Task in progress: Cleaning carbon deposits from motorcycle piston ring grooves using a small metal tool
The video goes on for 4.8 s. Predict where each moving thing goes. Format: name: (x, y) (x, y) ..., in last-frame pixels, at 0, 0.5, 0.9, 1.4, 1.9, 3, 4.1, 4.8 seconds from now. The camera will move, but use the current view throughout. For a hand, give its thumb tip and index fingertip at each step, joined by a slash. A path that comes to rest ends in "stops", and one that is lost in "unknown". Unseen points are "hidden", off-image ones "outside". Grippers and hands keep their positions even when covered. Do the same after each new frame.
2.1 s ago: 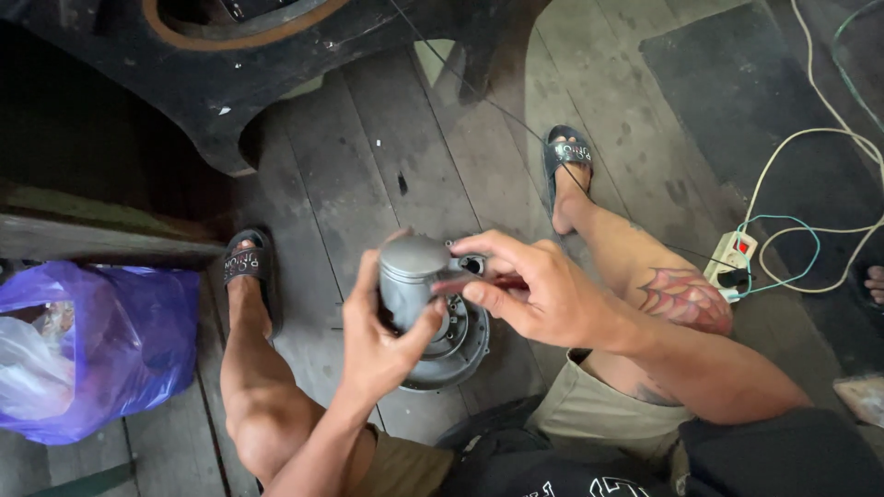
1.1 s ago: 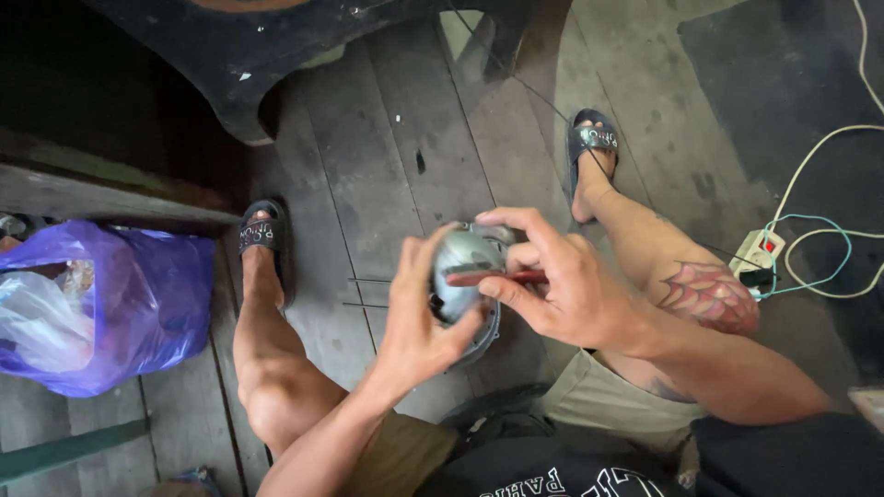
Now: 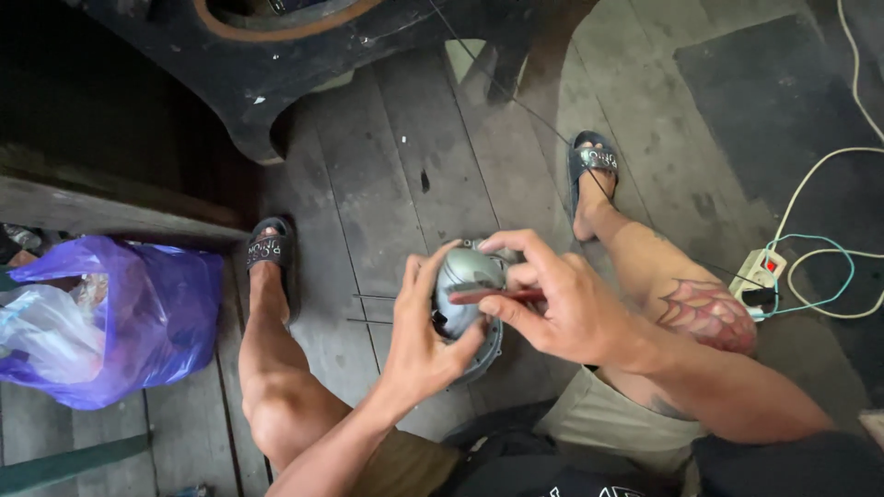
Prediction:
silver motorcycle piston: (467, 290) (462, 289) (448, 285) (444, 278) (433, 277) (431, 279) (426, 286) (445, 293)
small flat reddish scraping tool: (490, 295) (492, 294) (498, 275) (492, 283) (484, 267) (479, 276) (478, 278) (486, 277)
left hand: (485, 320)/(459, 242) (482, 321)/(454, 241) (475, 307)/(441, 235) (474, 303)/(420, 228) (463, 297)/(412, 242) (461, 297)/(407, 248) (460, 300)/(400, 260) (476, 307)/(422, 270)
right hand: (485, 303)/(483, 248) (485, 303)/(484, 253) (491, 277)/(501, 271) (489, 287)/(472, 239) (492, 276)/(467, 245) (489, 284)/(474, 235) (487, 287)/(469, 239) (496, 284)/(472, 237)

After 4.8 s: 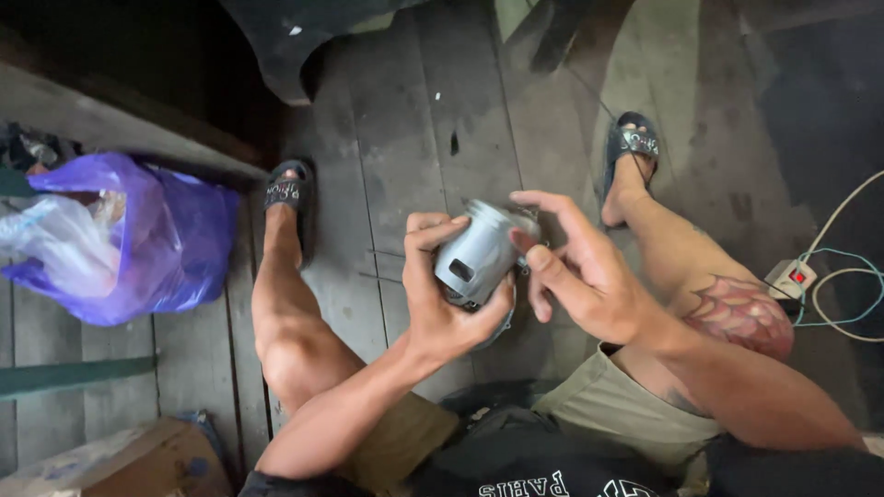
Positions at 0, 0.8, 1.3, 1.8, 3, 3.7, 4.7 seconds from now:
silver motorcycle piston: (479, 254) (498, 239) (431, 237) (471, 230) (482, 254) (492, 268) (448, 240)
small flat reddish scraping tool: (525, 243) (539, 230) (537, 212) (516, 259) (539, 266) (536, 286) (543, 252)
left hand: (509, 272)/(459, 226) (503, 272)/(518, 258) (451, 270)/(408, 207) (456, 229)/(464, 212) (511, 281)/(498, 212) (517, 301)/(498, 216) (478, 260)/(468, 198)
right hand: (536, 251)/(515, 199) (548, 242)/(508, 210) (550, 226)/(537, 195) (521, 259)/(528, 251) (533, 272)/(522, 202) (527, 294)/(516, 217) (544, 260)/(551, 244)

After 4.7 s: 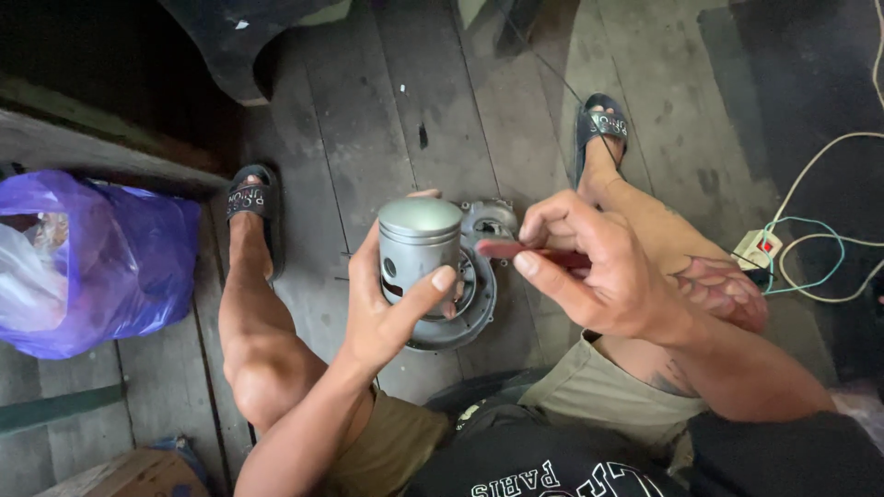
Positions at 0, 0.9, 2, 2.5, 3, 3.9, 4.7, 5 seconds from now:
silver motorcycle piston: (418, 248) (451, 258) (453, 262) (440, 258) (452, 261) (449, 268) (467, 270) (468, 271)
small flat reddish scraping tool: (519, 253) (501, 269) (504, 271) (504, 268) (502, 283) (506, 272) (502, 282) (505, 285)
left hand: (452, 267)/(437, 201) (486, 285)/(466, 207) (486, 291)/(453, 207) (480, 288)/(441, 202) (476, 283)/(437, 206) (493, 301)/(454, 213) (495, 307)/(464, 215) (499, 308)/(463, 216)
right hand: (521, 262)/(527, 244) (503, 270)/(495, 257) (502, 267)/(489, 235) (497, 269)/(489, 220) (501, 285)/(509, 216) (502, 277)/(491, 228) (496, 282)/(486, 234) (498, 287)/(490, 236)

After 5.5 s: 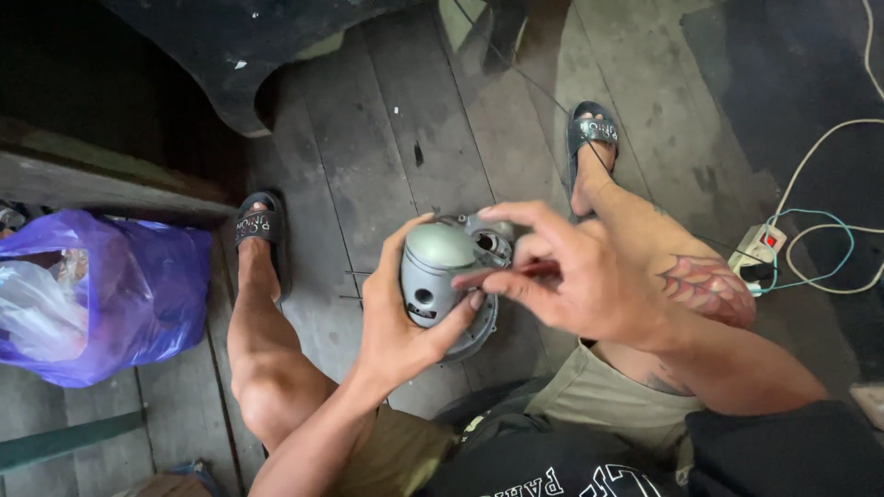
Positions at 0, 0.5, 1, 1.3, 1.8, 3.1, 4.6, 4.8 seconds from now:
silver motorcycle piston: (437, 273) (448, 275) (458, 274) (417, 276) (434, 294) (426, 278) (428, 299) (427, 296)
small flat reddish scraping tool: (495, 275) (491, 288) (477, 288) (497, 273) (463, 335) (469, 302) (476, 317) (468, 337)
left hand: (478, 296)/(430, 216) (478, 305)/(432, 219) (477, 299)/(439, 220) (438, 311)/(418, 216) (430, 292)/(447, 238) (423, 284)/(423, 227) (433, 299)/(441, 244) (427, 292)/(439, 242)
right hand: (484, 280)/(481, 214) (486, 293)/(472, 237) (472, 292)/(458, 224) (491, 277)/(501, 262) (457, 337)/(473, 333) (470, 318)/(477, 285) (470, 324)/(484, 317) (457, 349)/(472, 336)

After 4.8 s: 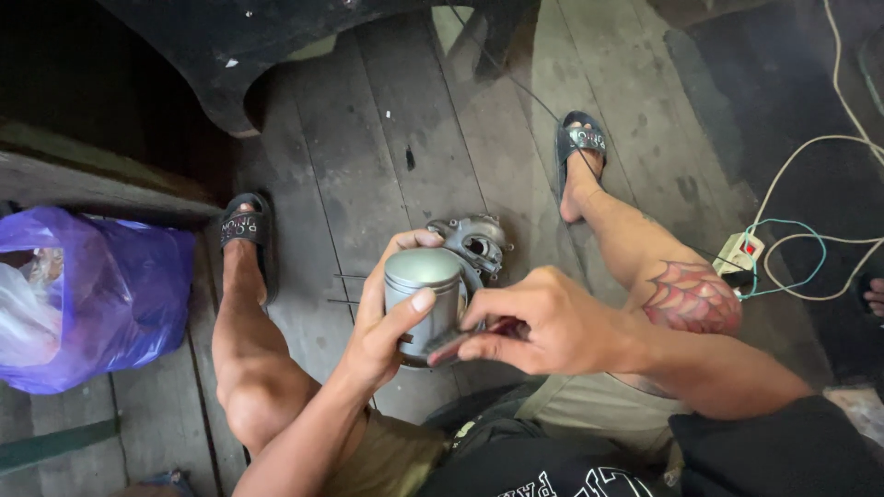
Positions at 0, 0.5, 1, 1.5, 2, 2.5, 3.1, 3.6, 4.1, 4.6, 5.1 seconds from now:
silver motorcycle piston: (423, 298) (427, 290) (442, 278) (441, 260) (442, 261) (427, 283) (446, 281) (436, 282) (449, 271) (431, 291) (442, 310)
small flat reddish scraping tool: (464, 340) (490, 279) (486, 287) (479, 283) (482, 264) (492, 283) (492, 304) (494, 302) (502, 275) (497, 309) (501, 325)
left hand: (423, 294)/(434, 243) (431, 305)/(441, 235) (450, 305)/(434, 215) (452, 282)/(409, 226) (453, 283)/(424, 236) (402, 292)/(457, 265) (466, 317)/(413, 237) (454, 317)/(411, 255) (451, 312)/(461, 283) (459, 327)/(412, 254) (421, 317)/(452, 323)
right hand: (453, 351)/(468, 339) (485, 280)/(490, 253) (481, 290)/(462, 241) (479, 290)/(456, 238) (492, 269)/(468, 230) (502, 285)/(471, 247) (496, 310)/(468, 240) (499, 306)/(466, 230) (509, 282)/(470, 231) (505, 319)/(481, 248) (510, 333)/(492, 285)

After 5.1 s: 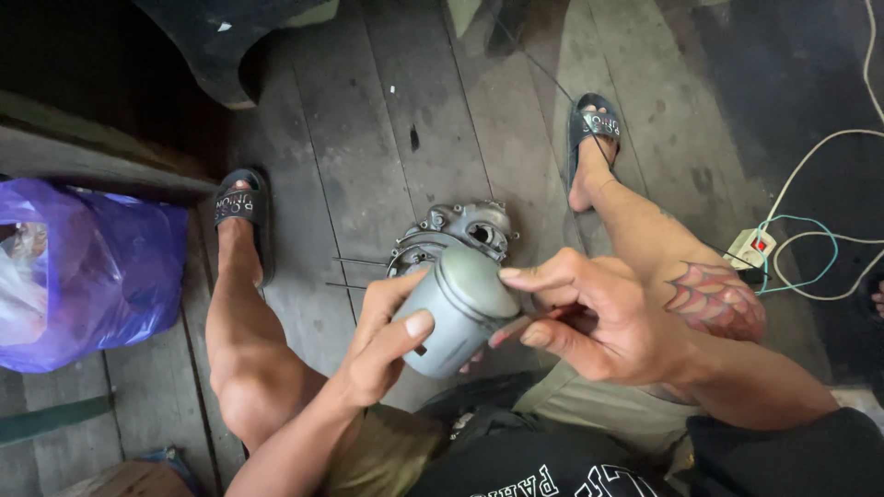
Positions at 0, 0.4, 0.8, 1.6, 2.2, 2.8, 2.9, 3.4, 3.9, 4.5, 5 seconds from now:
silver motorcycle piston: (454, 311) (502, 307) (563, 369) (486, 412) (442, 266) (443, 270) (445, 271) (450, 269) (441, 275) (433, 289) (436, 290)
small flat reddish scraping tool: (517, 327) (576, 317) (659, 376) (563, 399) (508, 253) (479, 298) (474, 323) (491, 296) (495, 288) (499, 284) (500, 279)
left hand: (432, 320)/(463, 323) (484, 314)/(525, 261) (602, 424)/(589, 336) (468, 385)/(536, 326) (449, 243)/(475, 214) (426, 229)/(477, 223) (435, 233)/(479, 225) (438, 233)/(482, 219) (422, 230)/(480, 225) (413, 243)/(476, 236) (413, 244)/(476, 231)
right hand: (526, 337)/(508, 283) (582, 330)/(560, 260) (654, 394)/(624, 303) (571, 408)/(559, 373) (511, 264)/(485, 224) (490, 306)/(487, 283) (489, 329)/(488, 310) (508, 305)/(503, 281) (504, 299)/(504, 273) (500, 296)/(508, 272) (502, 290)/(506, 264)

